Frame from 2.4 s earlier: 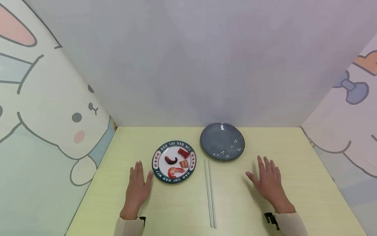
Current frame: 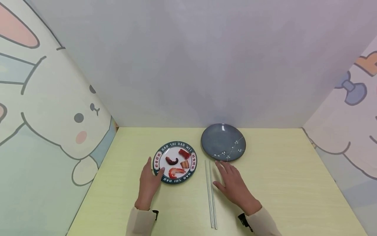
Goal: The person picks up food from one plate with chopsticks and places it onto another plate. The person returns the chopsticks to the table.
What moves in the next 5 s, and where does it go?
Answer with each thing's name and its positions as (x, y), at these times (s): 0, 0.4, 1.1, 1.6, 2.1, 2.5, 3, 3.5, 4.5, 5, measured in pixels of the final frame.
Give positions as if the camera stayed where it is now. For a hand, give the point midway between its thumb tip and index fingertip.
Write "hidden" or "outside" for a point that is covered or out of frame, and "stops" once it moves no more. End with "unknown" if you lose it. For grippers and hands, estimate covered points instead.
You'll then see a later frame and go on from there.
right hand: (216, 174) (217, 175) (216, 178) (216, 179) (216, 181) (214, 184) (211, 188) (210, 182) stops

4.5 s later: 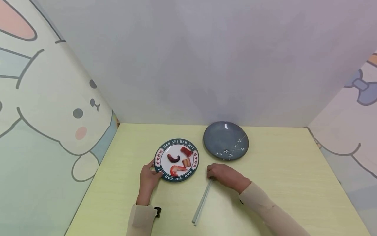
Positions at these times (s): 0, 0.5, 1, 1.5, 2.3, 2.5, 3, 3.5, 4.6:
pair of pale chopsticks: (206, 193) (206, 192) (200, 190) (219, 162) (238, 166) (237, 172) (233, 169) (231, 169) (219, 169)
right hand: (211, 183) (213, 183) (212, 186) (213, 176) (213, 172) (212, 171) (210, 167) (210, 170) (200, 168)

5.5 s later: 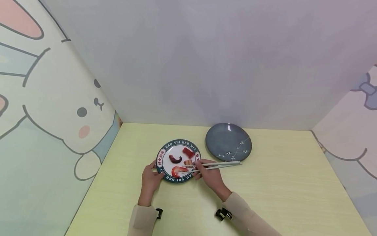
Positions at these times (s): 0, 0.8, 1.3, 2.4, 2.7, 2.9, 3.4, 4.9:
pair of pale chopsticks: (212, 167) (206, 168) (205, 167) (203, 165) (205, 165) (205, 164) (208, 164) (216, 160)
orange shrimp: (178, 170) (178, 170) (178, 170) (179, 171) (179, 170) (180, 169) (180, 168) (187, 162)
right hand: (194, 166) (189, 167) (188, 165) (186, 165) (187, 165) (188, 165) (190, 163) (199, 158)

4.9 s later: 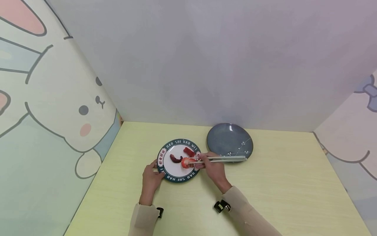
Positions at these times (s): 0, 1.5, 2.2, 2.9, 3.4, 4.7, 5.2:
pair of pale chopsticks: (217, 160) (239, 152) (252, 150) (259, 149) (263, 147) (268, 144) (267, 143)
orange shrimp: (188, 161) (208, 148) (219, 144) (228, 141) (234, 139) (239, 136) (239, 136)
right hand: (200, 157) (224, 147) (236, 143) (246, 141) (251, 139) (256, 135) (256, 135)

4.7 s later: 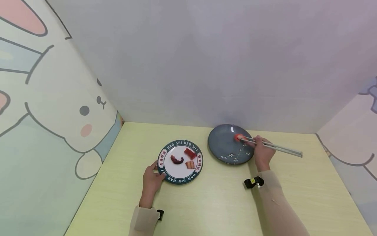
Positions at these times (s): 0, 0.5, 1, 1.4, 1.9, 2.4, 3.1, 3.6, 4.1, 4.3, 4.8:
right hand: (258, 137) (257, 137) (255, 136) (253, 136) (254, 137) (256, 136) (257, 136) (254, 134) (253, 134) (253, 134) (250, 134)

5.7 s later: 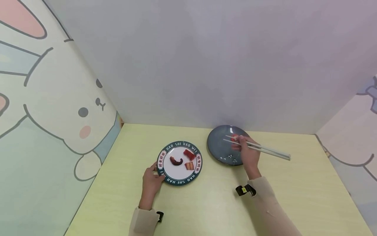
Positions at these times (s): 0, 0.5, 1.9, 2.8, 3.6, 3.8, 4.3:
pair of pale chopsticks: (257, 147) (252, 149) (241, 154) (237, 158) (229, 159) (227, 158) (223, 159)
right hand: (240, 138) (235, 140) (224, 147) (218, 151) (211, 153) (209, 154) (206, 155)

